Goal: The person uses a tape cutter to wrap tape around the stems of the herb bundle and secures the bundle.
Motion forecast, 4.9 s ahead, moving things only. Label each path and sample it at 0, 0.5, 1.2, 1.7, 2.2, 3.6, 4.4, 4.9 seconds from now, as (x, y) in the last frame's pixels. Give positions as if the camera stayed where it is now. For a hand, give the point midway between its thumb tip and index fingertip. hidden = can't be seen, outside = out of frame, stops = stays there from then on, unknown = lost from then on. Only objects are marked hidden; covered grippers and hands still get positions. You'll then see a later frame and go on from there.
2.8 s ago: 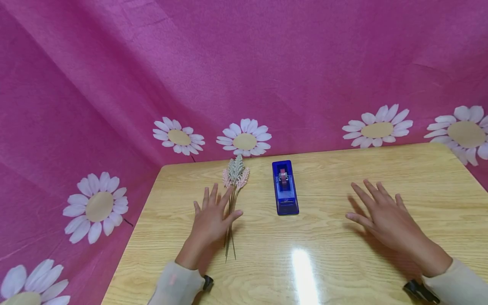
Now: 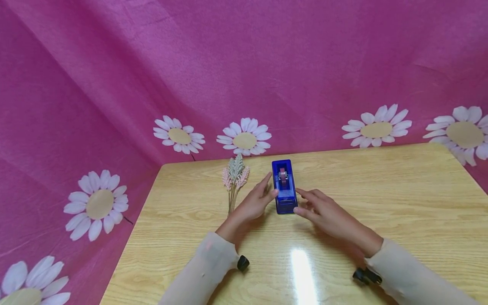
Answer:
right hand: (296, 196) (289, 195) (285, 194) (285, 194) (286, 192) (289, 199) (290, 204) (291, 208)

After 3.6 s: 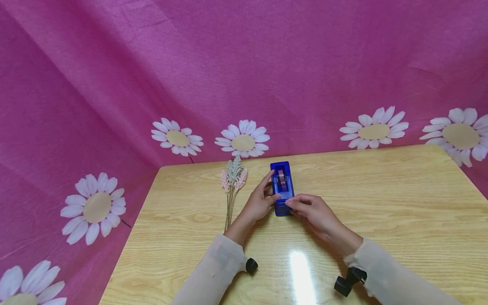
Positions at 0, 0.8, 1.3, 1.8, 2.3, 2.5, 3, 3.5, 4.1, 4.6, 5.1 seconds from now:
right hand: (288, 200) (289, 206) (290, 209) (289, 215) (288, 222) (289, 223) (289, 230) (290, 235) (291, 242) (297, 215) (294, 189)

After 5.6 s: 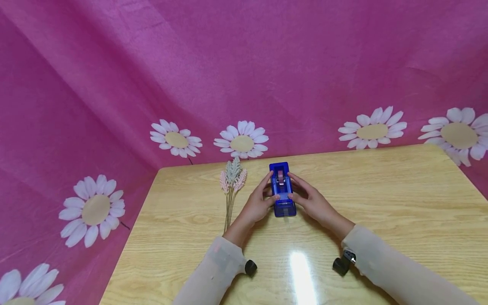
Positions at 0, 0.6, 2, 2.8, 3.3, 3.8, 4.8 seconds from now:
left hand: (277, 180) (277, 181) (238, 200) (236, 211) (230, 207) (228, 203) (225, 203)

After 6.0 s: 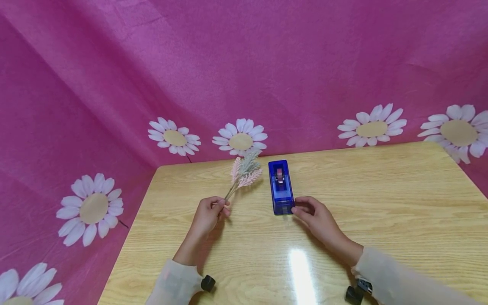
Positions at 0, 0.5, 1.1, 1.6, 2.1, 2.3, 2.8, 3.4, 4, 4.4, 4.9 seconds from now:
pink and green herb bundle: (233, 189) (236, 189) (238, 189) (259, 198) (273, 240) (279, 243) (290, 229) (311, 195) (305, 194) (304, 192) (300, 187)
left hand: (231, 200) (234, 200) (235, 200) (244, 212) (248, 237) (253, 238) (269, 229) (281, 212) (282, 206) (282, 204) (282, 201)
right hand: (294, 202) (290, 213) (284, 224) (287, 217) unknown

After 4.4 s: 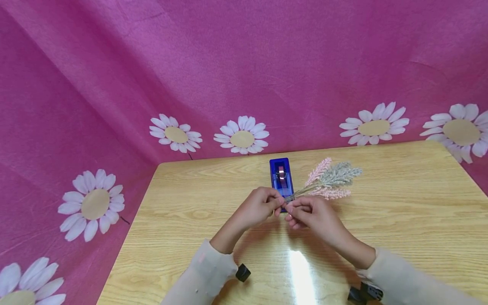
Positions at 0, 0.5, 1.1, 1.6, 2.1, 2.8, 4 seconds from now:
right hand: (287, 207) (286, 200) (288, 194) (288, 185) (288, 175) stops

